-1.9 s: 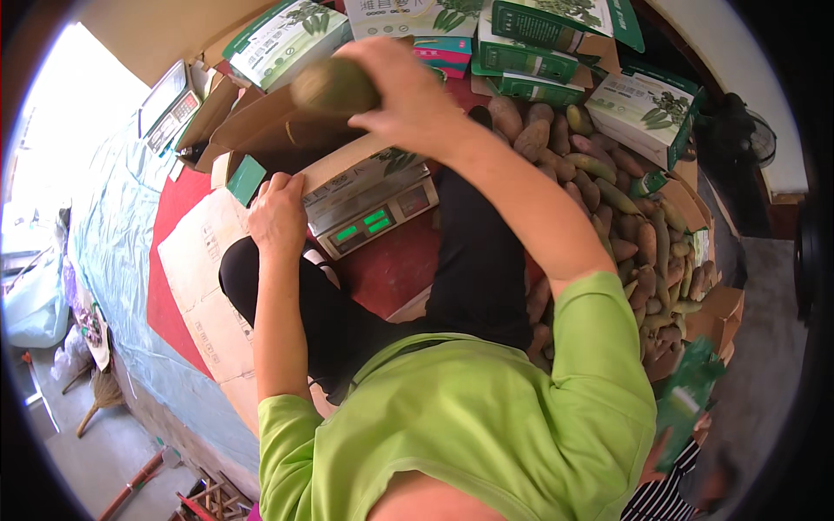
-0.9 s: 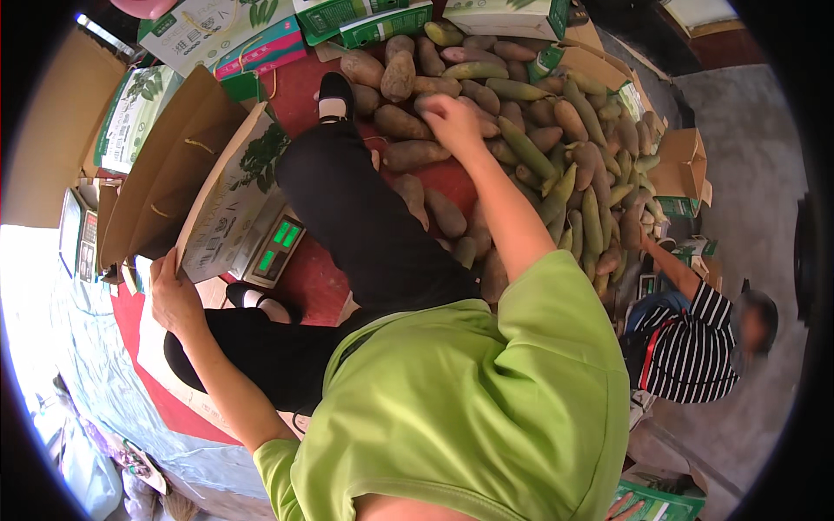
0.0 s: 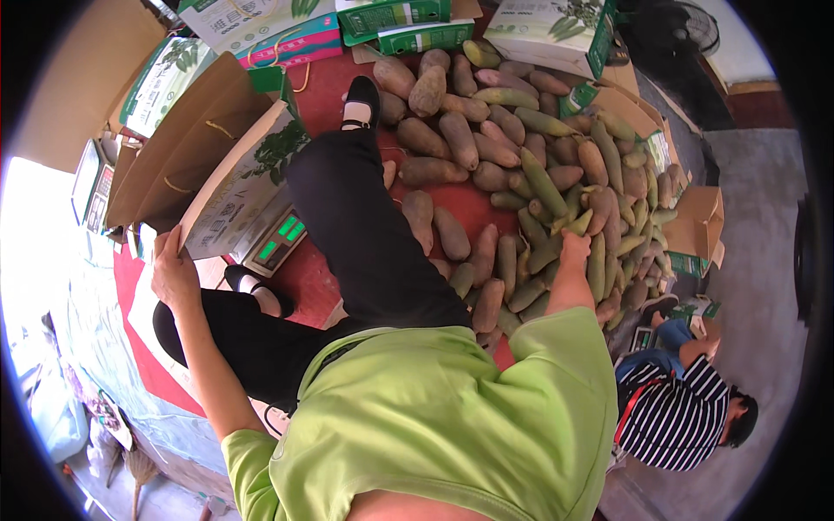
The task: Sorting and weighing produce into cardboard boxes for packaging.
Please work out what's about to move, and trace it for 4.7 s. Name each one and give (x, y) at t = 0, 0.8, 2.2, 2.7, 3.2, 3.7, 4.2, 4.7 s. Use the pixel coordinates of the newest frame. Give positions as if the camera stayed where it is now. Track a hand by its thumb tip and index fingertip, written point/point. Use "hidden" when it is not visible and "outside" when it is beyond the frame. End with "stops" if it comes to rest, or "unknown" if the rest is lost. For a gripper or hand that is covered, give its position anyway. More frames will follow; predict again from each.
yellow-green cucumber: (579, 225) (502, 160) hidden hidden hidden hidden hidden hidden
long brownish-green cucumber: (507, 260) (507, 260) (507, 260) (507, 260) (507, 260) (507, 260) (492, 250) (467, 160)
right hand: (563, 230)/(588, 234) (490, 177)/(507, 151) (437, 160)/(440, 148) (492, 276)/(494, 274) (513, 271)/(521, 263) (492, 250)/(511, 225) (499, 259)/(505, 240) (497, 175)/(510, 151)

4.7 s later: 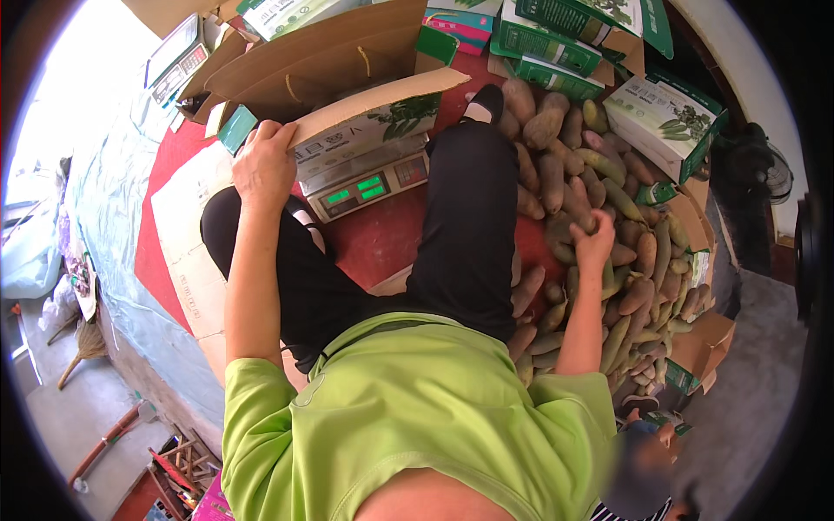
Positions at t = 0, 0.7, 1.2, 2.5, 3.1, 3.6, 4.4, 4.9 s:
long brownish-green cucumber: (579, 206) (403, 55) hidden hidden hidden hidden hidden hidden
green cucumber: (505, 305) (505, 305) (505, 305) (507, 303) (562, 228) (499, 37) hidden hidden
right hand: (575, 227)/(595, 212) (467, 33)/(478, 13) (537, 245)/(542, 240) (495, 305)/(508, 297) (574, 228)/(594, 214) (555, 37)/(580, 16) (547, 263)/(550, 258) (518, 325)/(520, 323)

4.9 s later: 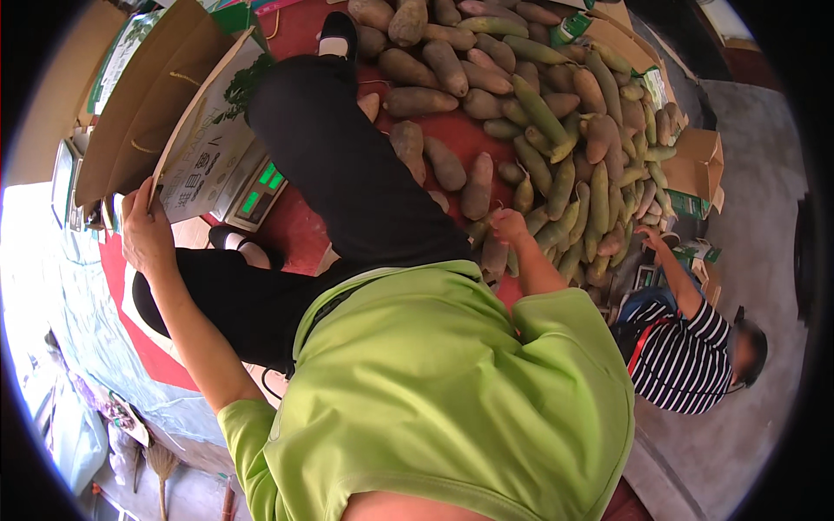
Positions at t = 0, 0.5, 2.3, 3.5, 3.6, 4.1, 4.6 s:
open printed cardboard box with rope handles: (176, 120) (171, 130) (171, 133) (173, 147) (174, 139) (173, 117) (172, 120)
green cucumber: hidden (539, 242) (164, 51) hidden hidden hidden hidden
left hand: (152, 196)/(149, 178) (151, 200)/(149, 180) (156, 199)/(154, 180) (149, 185)/(127, 172) (151, 182)/(128, 169) (140, 188)/(123, 174) unknown
right hand: (491, 222)/(493, 219) (552, 205)/(553, 212) outside (494, 195)/(494, 191) (494, 198)/(494, 195) (508, 219)/(507, 215) (522, 230)/(522, 234)

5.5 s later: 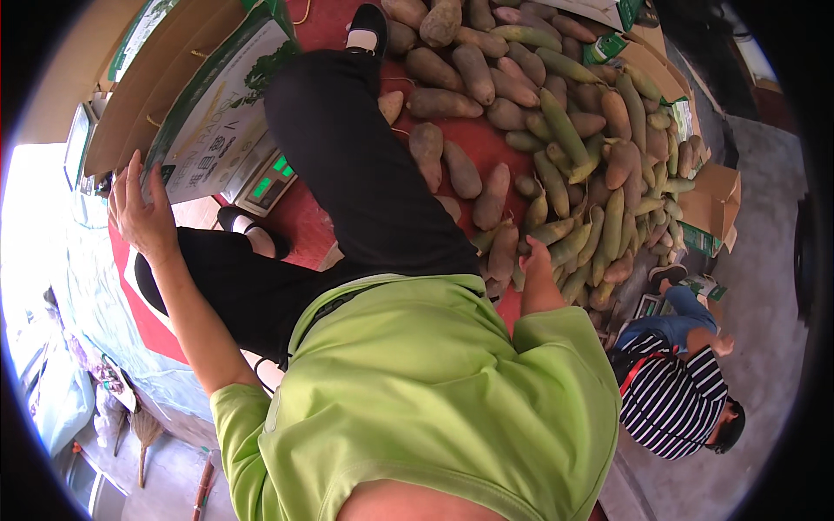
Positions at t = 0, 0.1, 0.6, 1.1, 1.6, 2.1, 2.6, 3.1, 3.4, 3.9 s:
open printed cardboard box with rope handles: (189, 104) (190, 103) (189, 104) (180, 107) (177, 120) (195, 121) (186, 106) (171, 111) (159, 115) (172, 117)
green cucumber: (550, 233) (551, 233) (518, 154) outside hidden hidden hidden (190, 107) stops
left hand: (153, 166)/(138, 150) (155, 164)/(139, 149) (158, 165)/(143, 152) (173, 160)/(164, 167) (159, 166)/(145, 162) (161, 168)/(144, 161) (158, 160)/(140, 149) (162, 161)/(155, 156) (172, 164)/(172, 164) (163, 169)/(167, 167)
right hand: (527, 233)/(530, 240) (531, 230)/(530, 238) (513, 165)/(508, 164) outside outside outside outside outside outside (220, 0)/outside

